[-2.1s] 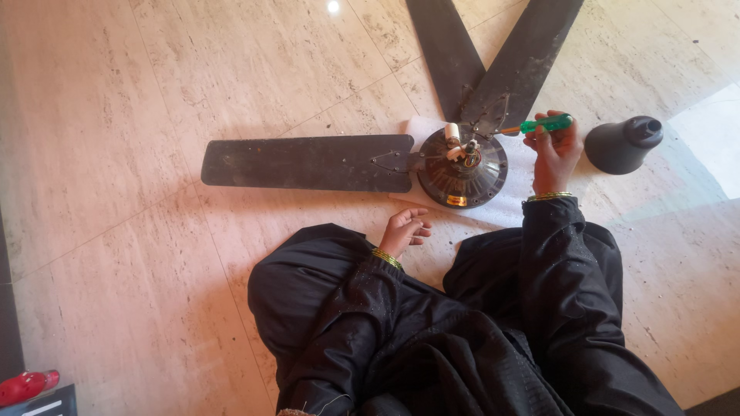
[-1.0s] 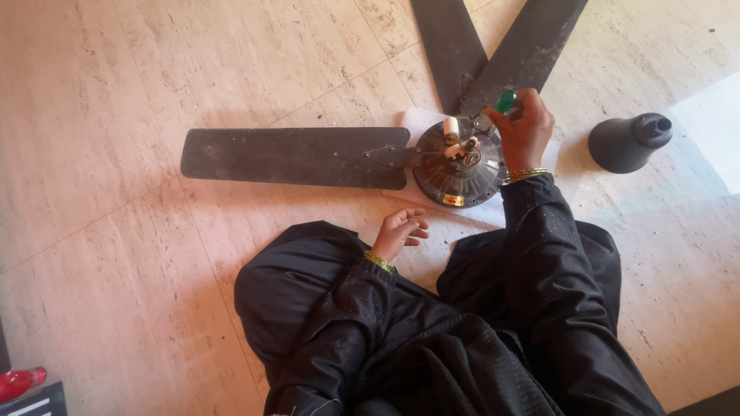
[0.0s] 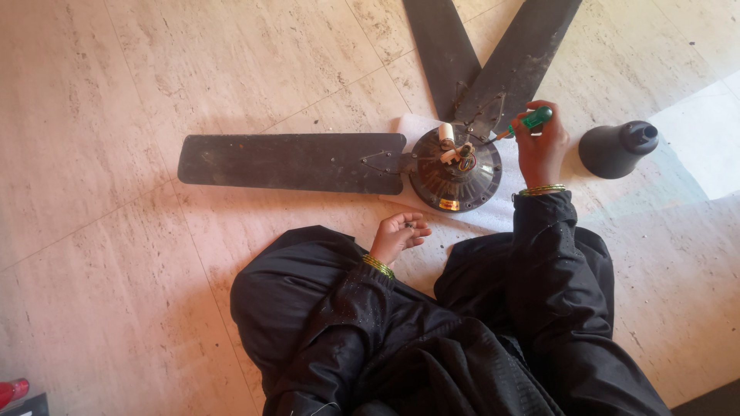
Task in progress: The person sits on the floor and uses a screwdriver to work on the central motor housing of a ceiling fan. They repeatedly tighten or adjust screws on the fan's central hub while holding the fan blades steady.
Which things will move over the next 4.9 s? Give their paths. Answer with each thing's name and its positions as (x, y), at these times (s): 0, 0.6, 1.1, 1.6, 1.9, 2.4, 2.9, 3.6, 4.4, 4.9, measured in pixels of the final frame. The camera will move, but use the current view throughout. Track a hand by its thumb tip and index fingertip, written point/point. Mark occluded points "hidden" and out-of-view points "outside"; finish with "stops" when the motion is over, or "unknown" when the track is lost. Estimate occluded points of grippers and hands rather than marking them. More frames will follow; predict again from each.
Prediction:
green-handled screwdriver: (518, 126) (517, 127) (516, 131) (515, 131) (514, 131) (514, 126) (524, 125) (511, 118) (509, 112) (521, 133)
left hand: (414, 229)/(420, 217) (412, 220)/(418, 214) (411, 220)/(415, 212) (405, 218)/(408, 208) (402, 217)/(400, 204) (399, 215)/(389, 199) stops
right hand: (516, 120)/(529, 107) (516, 120)/(527, 111) (515, 124)/(525, 114) (511, 124)/(522, 117) (512, 124)/(521, 117) (517, 126)/(526, 107) (533, 126)/(547, 101) (515, 114)/(523, 100) (497, 110)/(526, 111) (511, 125)/(540, 134)

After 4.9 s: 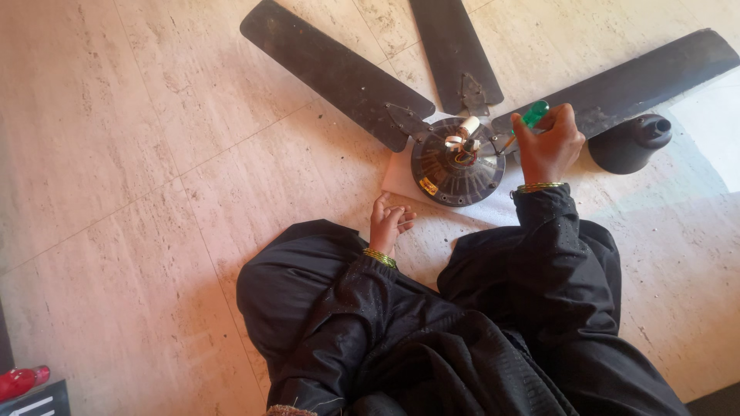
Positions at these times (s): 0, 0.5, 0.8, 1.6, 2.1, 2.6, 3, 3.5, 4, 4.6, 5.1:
green-handled screwdriver: (524, 125) (516, 139) (517, 134) (536, 131) (553, 133) (525, 135) (499, 130) (489, 110) (478, 105) (542, 82) (613, 183)
detached dark fan blade: (445, 23) (445, 23) (445, 23) (445, 23) (445, 23) (445, 23) (445, 23) (436, 16) (430, 10) (455, 55) (453, 225)
left hand: (400, 208)/(389, 194) (402, 208)/(391, 194) (404, 209)/(396, 194) (403, 209)/(395, 195) (403, 209)/(395, 195) (403, 209)/(396, 195) (403, 210)/(395, 196) (401, 215)/(395, 202) (397, 217)/(390, 203) (402, 213)/(394, 197) (412, 216)/(414, 203)
right hand: (513, 117)/(543, 126) (508, 140)/(520, 129) (514, 139)/(522, 122) (529, 124)/(551, 130) (543, 122)/(545, 124) (506, 133)/(507, 127) (489, 114)/(485, 113) (477, 116)/(479, 108) (466, 116)/(478, 110) (525, 78)/(533, 70) (596, 166)/(616, 169)

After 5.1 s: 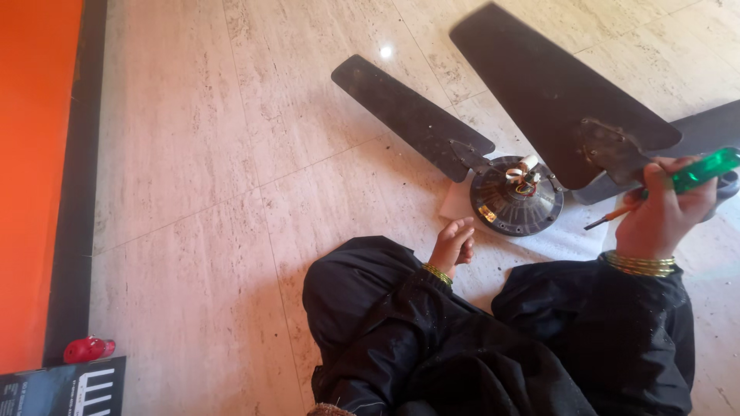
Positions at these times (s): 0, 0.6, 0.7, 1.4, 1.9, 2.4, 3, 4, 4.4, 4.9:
green-handled screwdriver: (665, 188) (564, 229) (562, 228) (549, 192) (549, 173) (546, 174) (537, 185) (581, 163) (564, 143) (571, 144)
detached dark fan blade: (549, 98) (429, 192) (427, 192) (409, 209) (409, 206) stops
left hand: (471, 229)/(473, 221) (447, 211)/(454, 217) (457, 216)/(453, 214) (440, 214)/(436, 215) (443, 210)/(437, 211) (442, 210)/(437, 210) (443, 213)/(438, 216) (447, 213)/(443, 216) stops
right hand: (647, 175)/(666, 175) (552, 224)/(563, 222) (552, 220)/(560, 216) (537, 192)/(551, 173) (533, 178)/(541, 168) (530, 174)/(548, 172) (530, 195)/(543, 165) (588, 152)/(590, 159) (559, 136)/(570, 133) (564, 131)/(575, 134)

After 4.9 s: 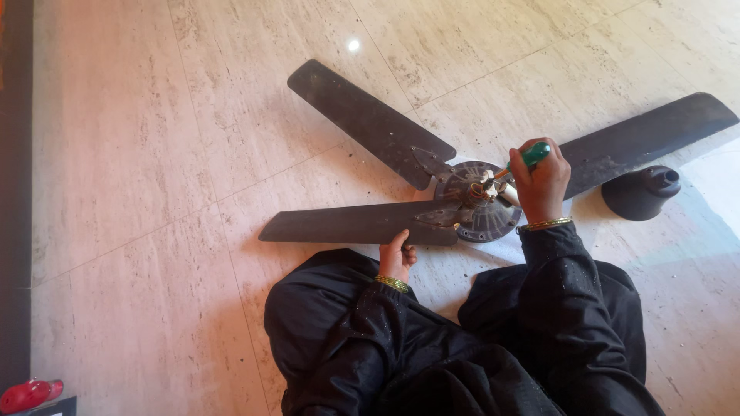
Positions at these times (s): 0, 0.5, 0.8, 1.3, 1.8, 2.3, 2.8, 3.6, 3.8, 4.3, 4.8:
green-handled screwdriver: (520, 163) (512, 165) (507, 178) (509, 169) (512, 167) (515, 181) (509, 179) (541, 140) (540, 203) (508, 250) (499, 253)
right hand: (514, 150)/(524, 153) (503, 157)/(518, 137) (524, 168)/(511, 142) (517, 159)/(540, 147) (516, 151)/(544, 150) (524, 180)/(536, 165) (520, 163)/(524, 159) (538, 133)/(552, 125) (557, 207)/(574, 194) (518, 256)/(526, 252) (500, 265)/(506, 251)

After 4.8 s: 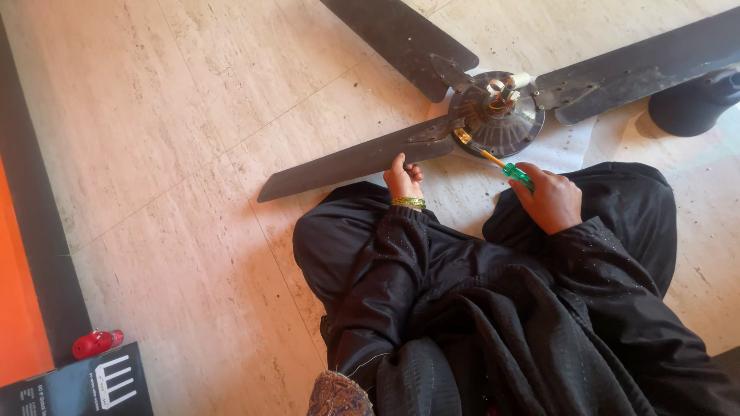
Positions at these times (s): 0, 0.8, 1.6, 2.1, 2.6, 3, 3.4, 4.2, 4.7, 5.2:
green-handled screwdriver: (509, 169) (488, 156) (517, 166) (511, 168) (507, 179) (461, 175) (470, 170) (491, 162) (489, 158) (489, 151)
detached dark fan blade: (358, 159) (361, 159) (359, 166) (363, 166) (362, 170) (362, 170) (362, 170) (364, 174) (367, 184) (368, 190)
black cone-shaped fan canopy: (693, 104) (709, 225) (703, 251) stops
left hand: (400, 154)/(402, 159) (403, 154)/(404, 161) (403, 160)/(404, 164) (423, 173)/(428, 182) (460, 183)/(468, 176) (445, 173)/(463, 175) (466, 176)/(475, 173) (404, 160)/(377, 127) (403, 158)/(380, 162) (403, 164)/(382, 169)
right hand: (511, 181)/(517, 165) (490, 169)/(494, 149) (521, 176)/(525, 160) (517, 175)/(522, 162) (481, 187)/(485, 177) (458, 192)/(466, 180) (468, 186)/(471, 182) (483, 176)/(487, 174) (481, 171)/(485, 169) (480, 161)/(488, 164)

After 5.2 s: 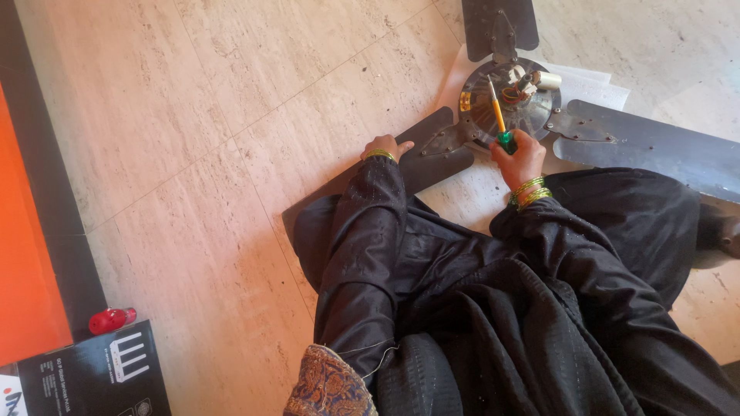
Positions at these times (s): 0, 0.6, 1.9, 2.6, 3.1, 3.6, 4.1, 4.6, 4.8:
green-handled screwdriver: (503, 131) (496, 125) (502, 120) (503, 118) (504, 116) (505, 114) (504, 116) (501, 116) (497, 115)
left hand: (412, 145)/(391, 151) (414, 143)/(391, 151) (409, 144)/(388, 151) (411, 138)/(387, 150) (411, 135)/(380, 141) (415, 134)/(385, 139) (418, 132)/(386, 137) (416, 126)/(386, 137) (416, 124)/(387, 134)
right hand: (493, 142)/(502, 144) (487, 137)/(501, 134) (491, 131)/(501, 135) (492, 128)/(498, 132) (493, 127)/(499, 131) (495, 126)/(501, 128) (499, 125)/(509, 122) (496, 121)/(503, 115) (494, 121)/(500, 115)

